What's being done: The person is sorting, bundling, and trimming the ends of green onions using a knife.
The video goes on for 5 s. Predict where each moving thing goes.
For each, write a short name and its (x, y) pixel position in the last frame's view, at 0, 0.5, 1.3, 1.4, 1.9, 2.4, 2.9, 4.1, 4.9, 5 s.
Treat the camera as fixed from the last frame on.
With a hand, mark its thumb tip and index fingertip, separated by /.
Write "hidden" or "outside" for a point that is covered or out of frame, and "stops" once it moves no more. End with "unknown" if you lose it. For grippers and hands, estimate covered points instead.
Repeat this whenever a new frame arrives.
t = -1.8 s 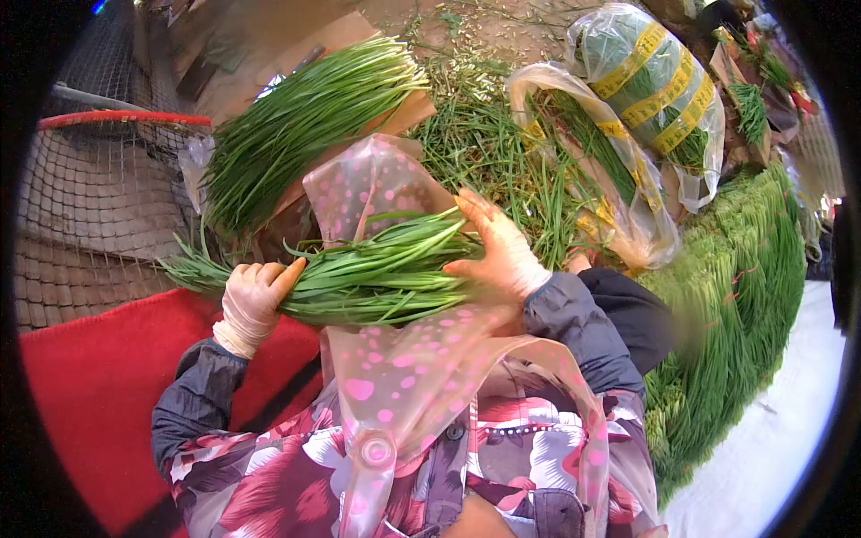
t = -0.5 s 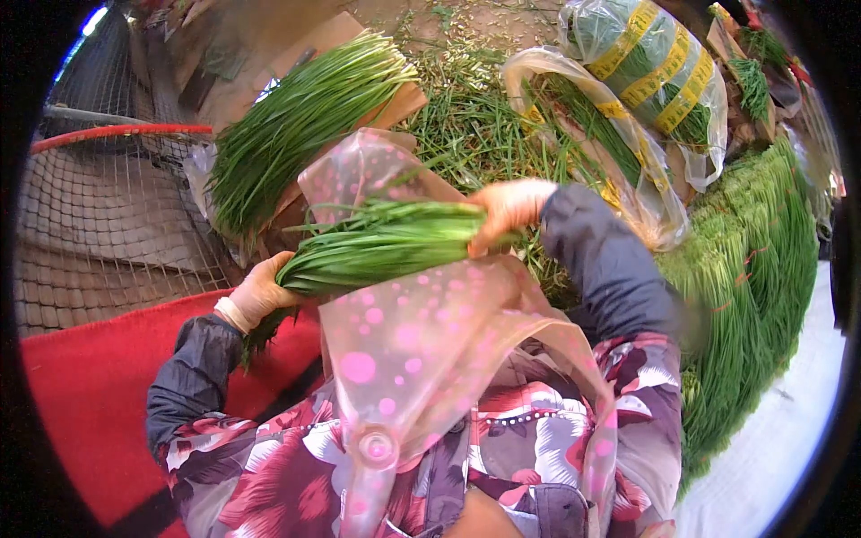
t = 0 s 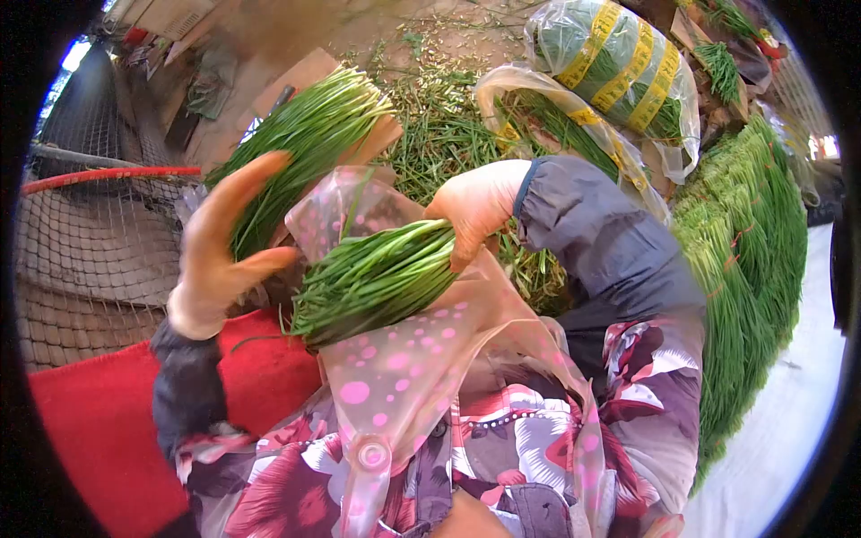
small handful of green onions: (377, 278) (439, 221) (441, 230) (449, 233) (445, 232) (444, 224) (460, 232) (458, 239) (653, 146) (660, 193)
left hand: (303, 267)/(282, 167) (444, 233)/(472, 200) (445, 237)/(469, 207) (451, 249)/(476, 219) (438, 220)/(449, 198) (434, 216)/(451, 192) (469, 231)/(481, 216) (460, 183)/(470, 163) (328, 134)/(321, 105) (321, 135)/(313, 107)
right hand: (462, 272)/(446, 251) (578, 173)/(546, 137) (498, 169)/(479, 125) (496, 167)/(487, 128) (459, 235)/(479, 233) (547, 233)/(524, 213) (470, 170)/(448, 143) (467, 174)/(472, 145) (715, 58)/(720, 30) (703, 70)/(710, 46)

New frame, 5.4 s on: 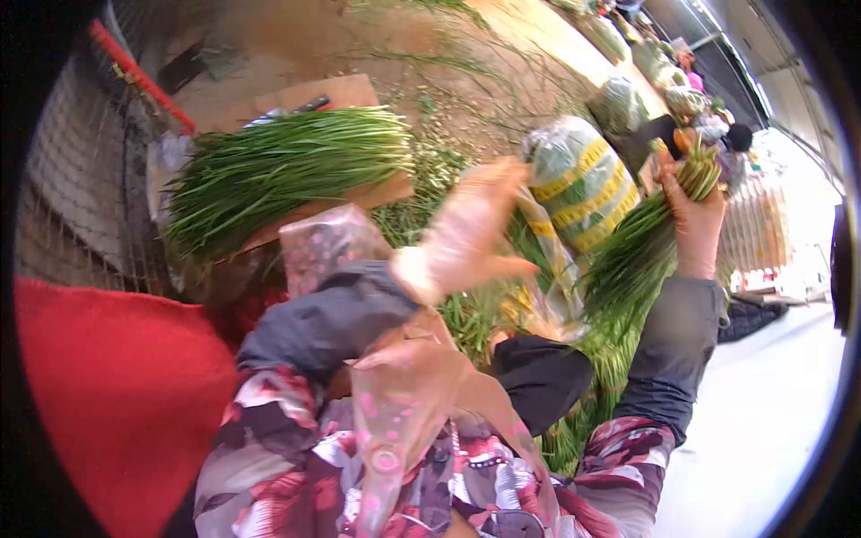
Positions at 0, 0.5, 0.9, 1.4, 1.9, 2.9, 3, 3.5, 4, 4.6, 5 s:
small handful of green onions: (643, 242) (258, 88) hidden hidden hidden hidden hidden hidden hidden hidden hidden
large bunch of green onions: (289, 164) (289, 164) (289, 164) (289, 164) (289, 164) (289, 164) (289, 164) (305, 168) (311, 168) (321, 171) (307, 186)
red tie string: hidden hidden hidden hidden hidden hidden hidden (349, 146) (350, 145) (352, 145) (361, 166)
left hand: (553, 271)/(556, 164) (349, 119)/(397, 36) (342, 180)/(361, 127) (349, 188)/(365, 124) (344, 180)/(362, 131) (337, 174)/(356, 127) (341, 174)/(358, 128) (351, 87)/(348, 82) (355, 94)/(352, 96) (366, 96)/(364, 93) (360, 138)/(357, 135)
right hand: (666, 162)/(678, 134) (432, 50)/(431, 38) (437, 169)/(439, 166) (385, 166)/(385, 165) (379, 193)/(373, 187) (382, 160)/(380, 162) (373, 164)/(371, 159) (351, 145)/(355, 143) (352, 143)/(356, 143) (355, 145)/(357, 143) (368, 166)/(372, 163)

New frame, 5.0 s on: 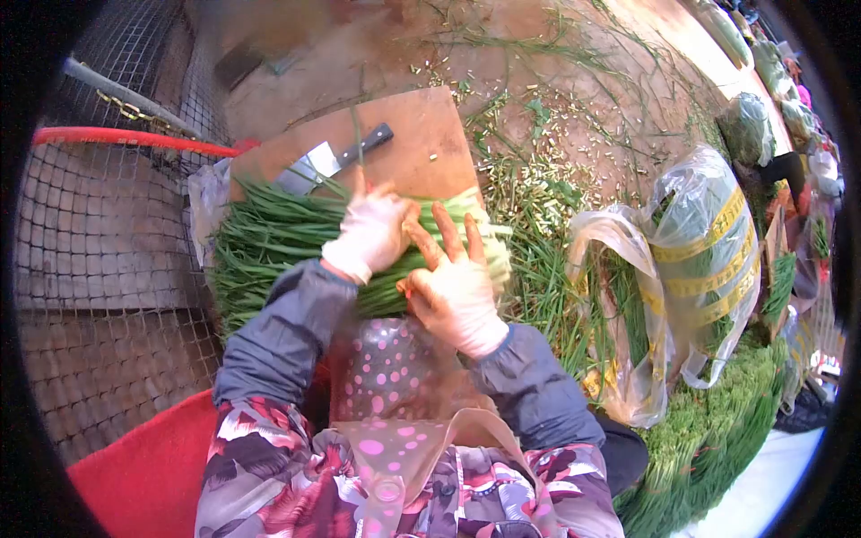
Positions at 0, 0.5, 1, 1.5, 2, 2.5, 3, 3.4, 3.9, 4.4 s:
left hand: (414, 218)/(413, 208) (408, 203)/(415, 185) (368, 233)/(359, 233) (388, 193)/(364, 181) (427, 60)/(422, 67) (403, 168)/(408, 149) (411, 201)/(409, 194) (458, 107)/(453, 86) (373, 191)/(372, 163) (367, 192)/(351, 192)
right hand: (417, 288)/(423, 284) (411, 283)/(419, 273) stops

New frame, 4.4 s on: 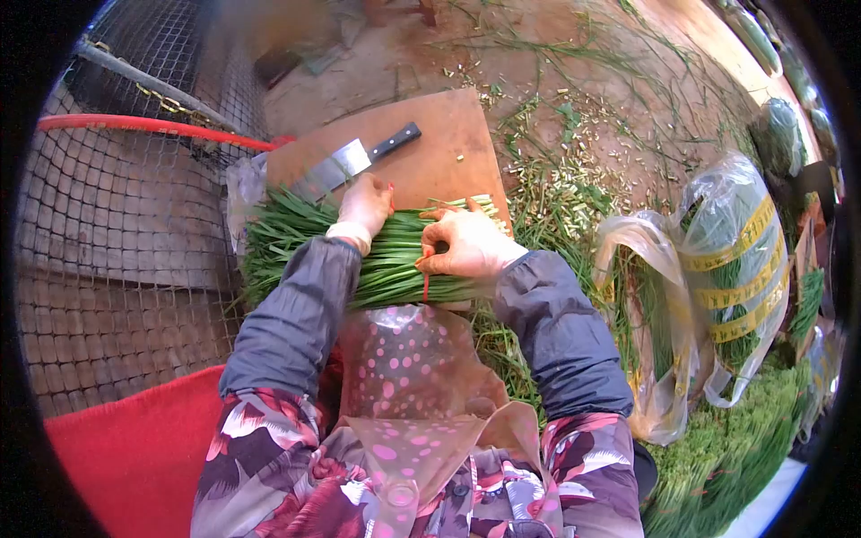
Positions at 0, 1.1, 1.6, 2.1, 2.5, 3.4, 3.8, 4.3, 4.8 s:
large bunch of green onions: (377, 256) (382, 255) (364, 258) (353, 256) (374, 255) (378, 256) (381, 259) (375, 257) (372, 256)
red tie string: (426, 276) (419, 203) (406, 202) (408, 243) (418, 198) (427, 199) (426, 196) (426, 197) (412, 199)
left hand: (392, 188)/(377, 188) (423, 206)/(418, 203) (424, 205)/(422, 200) (422, 207)/(423, 201) (421, 205)/(416, 201) stops
right hand: (425, 271)/(435, 259) (423, 299)/(427, 295) (383, 270)/(387, 272) (384, 226)/(393, 230) (416, 205)/(428, 196) (425, 203)/(439, 194) (428, 201)/(438, 194) (427, 325)/(424, 302) (423, 316)/(418, 309)

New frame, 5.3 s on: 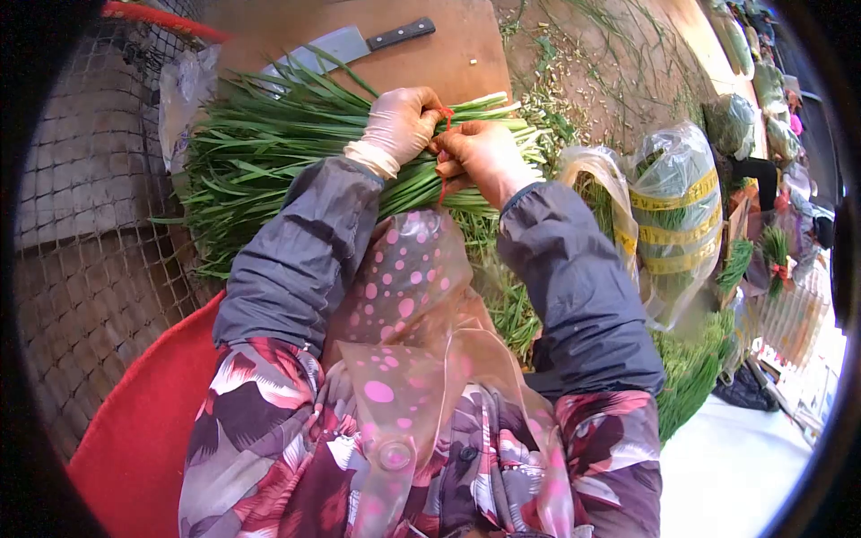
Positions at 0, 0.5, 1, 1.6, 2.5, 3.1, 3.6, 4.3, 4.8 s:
large bunch of green onions: (357, 159) (346, 163) (361, 156) (369, 138) (378, 160) (404, 160) (384, 162) (340, 170) (353, 164)
red tie string: (444, 141) (441, 135) (444, 142) (451, 155) (447, 156) (449, 149) (456, 154) (443, 165) (443, 170)
left hand: (436, 113)/(436, 111) (429, 128)/(434, 121) (435, 126)/(431, 124) (444, 121)/(446, 117) (418, 213)/(414, 136) (397, 152)/(396, 112) (428, 169)/(433, 74) (452, 212)/(434, 106) (443, 205)/(431, 115)
right hand: (437, 136)/(433, 145) (433, 136)/(433, 145) (438, 138)/(432, 144) (456, 200)/(467, 94) (478, 204)/(475, 115) (497, 167)/(500, 83) (492, 171)/(521, 94) (463, 125)/(471, 127) (455, 208)/(455, 212)

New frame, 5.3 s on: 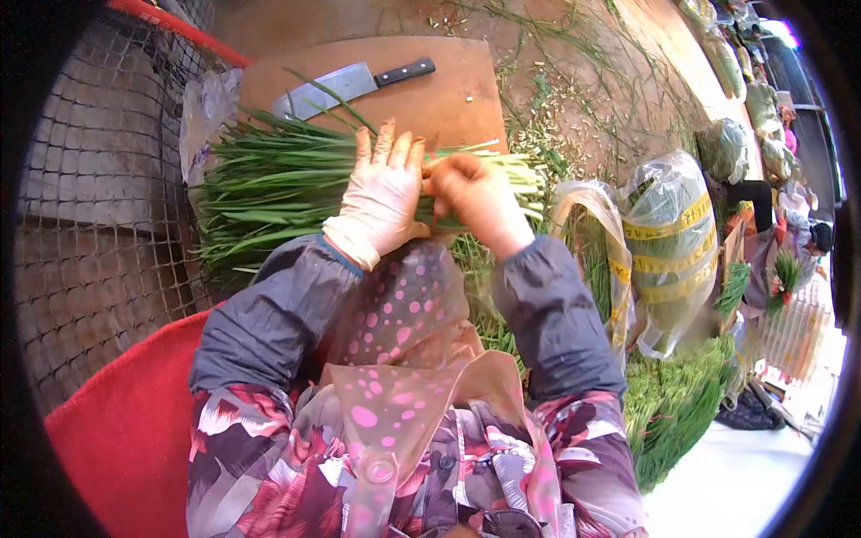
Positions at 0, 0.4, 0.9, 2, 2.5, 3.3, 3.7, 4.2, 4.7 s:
large bunch of green onions: (363, 186) (375, 172) (382, 177) (370, 164) (431, 174) (394, 165) (386, 167) (398, 158) (421, 171)
black-handled knife: (361, 82) (361, 82) (361, 82) (418, 80) (586, 188) (510, 192) (508, 177) (479, 168) (512, 181)
red tie string: (429, 172) (442, 174) (400, 167) (414, 90) (421, 188) (418, 138) (417, 117) (415, 147) (413, 185)
left hand: (422, 229)/(417, 142) (426, 192)/(427, 128) (395, 202)/(412, 154) (452, 191)/(464, 107) (472, 177)/(480, 96) (467, 190)/(464, 140) (464, 186)/(464, 142) (467, 189)/(469, 139) (453, 169)/(452, 89)
right hand: (445, 158)/(442, 165) (440, 198)/(440, 212) (465, 252)/(485, 173) (467, 92)/(462, 65) (579, 237)/(583, 211) (531, 251)/(536, 230) (526, 217)/(523, 221) (496, 208)/(499, 205) (532, 227)/(531, 213)

